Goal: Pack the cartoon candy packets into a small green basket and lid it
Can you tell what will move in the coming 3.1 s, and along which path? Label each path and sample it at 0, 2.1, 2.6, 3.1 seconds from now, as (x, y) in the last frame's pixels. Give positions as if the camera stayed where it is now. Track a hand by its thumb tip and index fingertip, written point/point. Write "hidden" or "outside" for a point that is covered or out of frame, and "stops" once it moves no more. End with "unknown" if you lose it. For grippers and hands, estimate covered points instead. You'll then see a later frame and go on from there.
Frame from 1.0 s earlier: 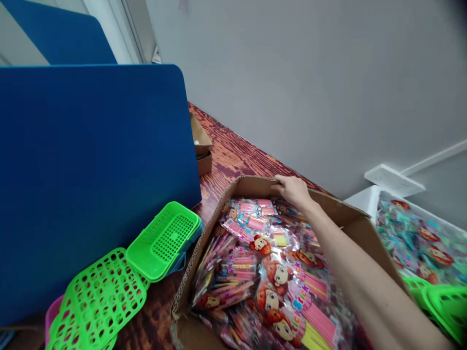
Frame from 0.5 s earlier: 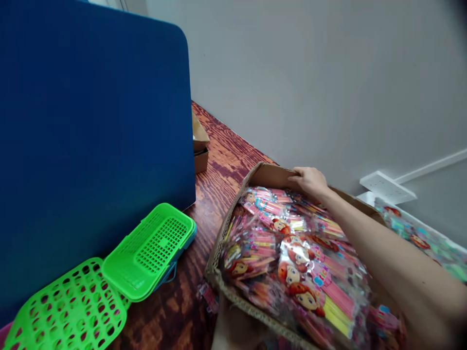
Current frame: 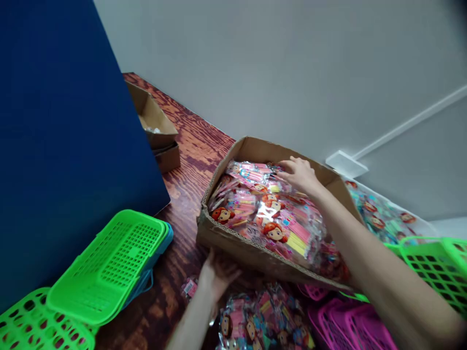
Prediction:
large cardboard box of candy packets: (274, 216) (269, 183) (272, 185) (274, 217)
right hand: (282, 172)/(284, 162) (312, 161)/(318, 154) (293, 169)/(297, 155) (291, 213)/(295, 197)

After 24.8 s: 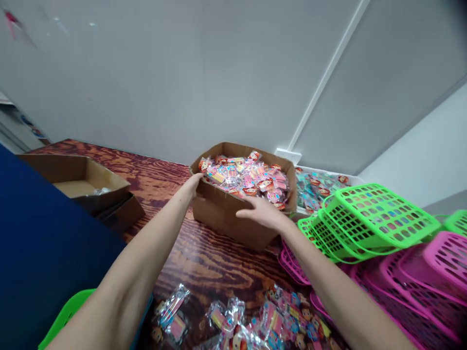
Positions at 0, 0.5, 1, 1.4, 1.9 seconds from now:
large cardboard box of candy packets: (243, 194) (239, 206) (235, 268) (228, 282) (245, 278)
right hand: (247, 201)/(247, 191) (249, 245)/(251, 249) outside outside (250, 189)/(252, 179)

